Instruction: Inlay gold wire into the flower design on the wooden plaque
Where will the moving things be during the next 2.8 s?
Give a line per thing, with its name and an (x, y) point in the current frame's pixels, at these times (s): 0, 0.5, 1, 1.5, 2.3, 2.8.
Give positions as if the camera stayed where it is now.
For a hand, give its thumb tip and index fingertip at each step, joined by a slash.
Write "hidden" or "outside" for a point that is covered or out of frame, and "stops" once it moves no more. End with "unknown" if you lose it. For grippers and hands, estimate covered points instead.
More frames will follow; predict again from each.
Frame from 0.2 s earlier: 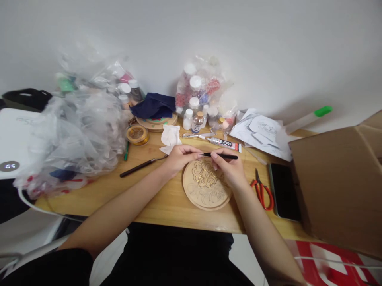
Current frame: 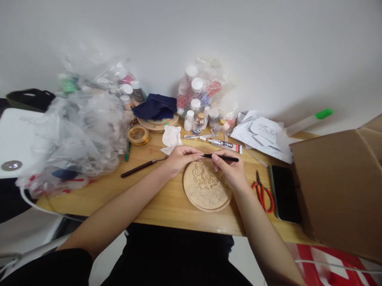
black tweezers: (221, 157) (225, 153) (227, 152) (231, 151) hidden hidden
right hand: (212, 155)/(211, 156) (218, 151)/(218, 151) (218, 151)/(219, 150) (225, 144)/(219, 140) unknown

